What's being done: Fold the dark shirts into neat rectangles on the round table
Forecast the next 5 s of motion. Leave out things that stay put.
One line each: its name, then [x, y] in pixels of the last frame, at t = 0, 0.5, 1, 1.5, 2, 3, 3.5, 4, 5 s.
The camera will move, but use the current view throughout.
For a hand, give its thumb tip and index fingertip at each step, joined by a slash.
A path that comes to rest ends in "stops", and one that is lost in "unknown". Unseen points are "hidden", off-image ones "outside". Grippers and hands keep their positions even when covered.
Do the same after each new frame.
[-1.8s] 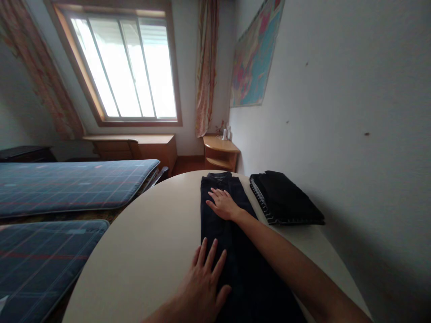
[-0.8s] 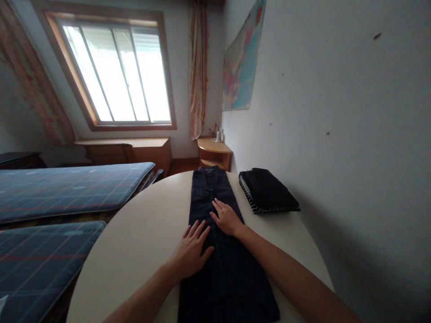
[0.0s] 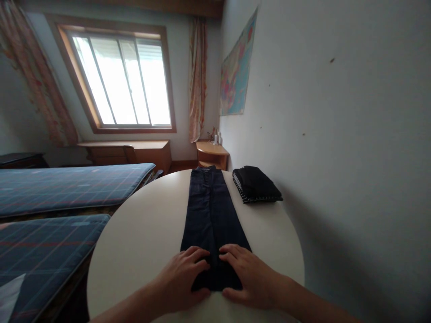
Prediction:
navy polo shirt: [213, 224] [214, 221] [212, 223] [211, 210] [211, 212] [210, 229] [210, 232] [211, 253] [210, 234]
left hand: [205, 293]/[211, 272] [195, 267]/[204, 265] [178, 278]/[190, 284] [191, 201]/[199, 198] [193, 212]/[198, 210] [192, 202]/[196, 201] [193, 211]/[198, 209] [188, 238]/[191, 238] [190, 188]/[192, 187]
right hand: [227, 296]/[218, 258] [238, 277]/[217, 256] [250, 272]/[227, 270] [232, 201]/[223, 194] [226, 215]/[221, 206] [230, 205]/[223, 200] [227, 210]/[222, 206] [231, 237]/[227, 232] [229, 187]/[224, 184]

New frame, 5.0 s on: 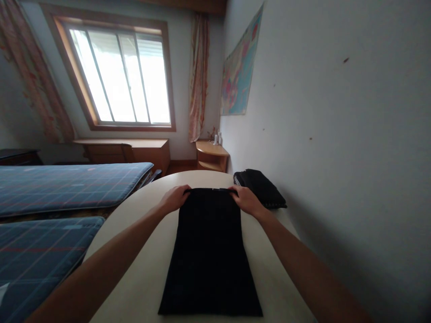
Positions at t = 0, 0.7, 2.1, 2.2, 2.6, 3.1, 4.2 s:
navy polo shirt: [210, 247] [209, 253] [210, 252] [210, 252] [209, 251] [207, 247] [206, 225]
left hand: [189, 193]/[191, 192] [189, 200]/[189, 196] [193, 208]/[203, 207] [195, 206]/[204, 205] [197, 207]/[194, 194] [204, 257]/[217, 234] [204, 226]/[203, 215]
right hand: [231, 193]/[225, 190] [223, 197]/[223, 198] [221, 209]/[213, 199] [219, 209]/[211, 199] [215, 200]/[215, 193] [223, 203]/[224, 202] [238, 204]/[232, 198]

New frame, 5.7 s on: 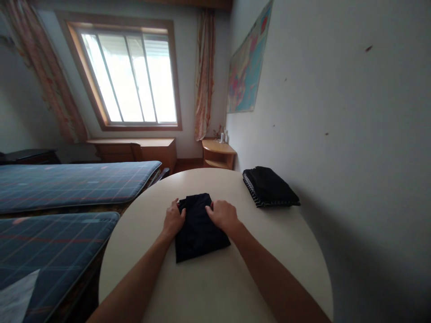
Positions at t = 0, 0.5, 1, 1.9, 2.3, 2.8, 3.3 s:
navy polo shirt: [201, 228] [216, 225] [234, 221] [260, 165] [266, 178] [267, 178] [273, 180]
left hand: [183, 209]/[178, 199] [201, 205]/[199, 196] [211, 207]/[212, 198] [208, 210]/[209, 201] [208, 209]/[209, 201] [213, 213]/[213, 204] [215, 216]/[213, 204]
right hand: [207, 207]/[213, 209] [226, 209]/[233, 218] [238, 203]/[242, 195] [259, 155]/[257, 149] [273, 174]/[272, 174] [262, 171]/[261, 174] [224, 215]/[225, 206]

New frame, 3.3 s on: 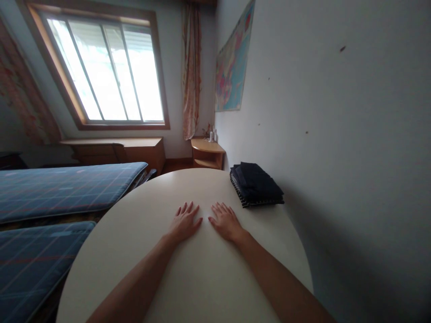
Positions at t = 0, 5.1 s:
navy polo shirt: [258, 179] [197, 246]
left hand: [200, 219]/[199, 206] [208, 283]/[214, 241]
right hand: [209, 218]/[211, 207] [222, 222]/[224, 215]

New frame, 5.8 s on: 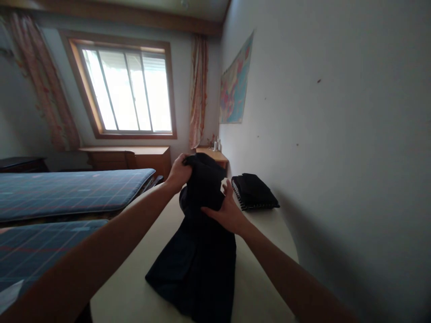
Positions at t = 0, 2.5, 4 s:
navy polo shirt: [201, 235] [184, 212] [197, 244]
black shirt: [257, 190] hidden [207, 162]
left hand: [196, 166]/[197, 158] [179, 195]/[183, 189] [207, 167]/[193, 147]

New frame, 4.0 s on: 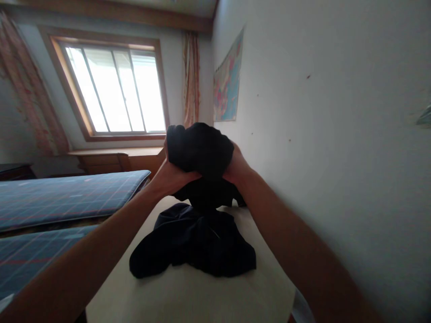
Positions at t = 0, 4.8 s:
left hand: [201, 166]/[186, 147] [157, 136]/[167, 135]
right hand: [214, 134]/[208, 135] [248, 149]/[243, 149]

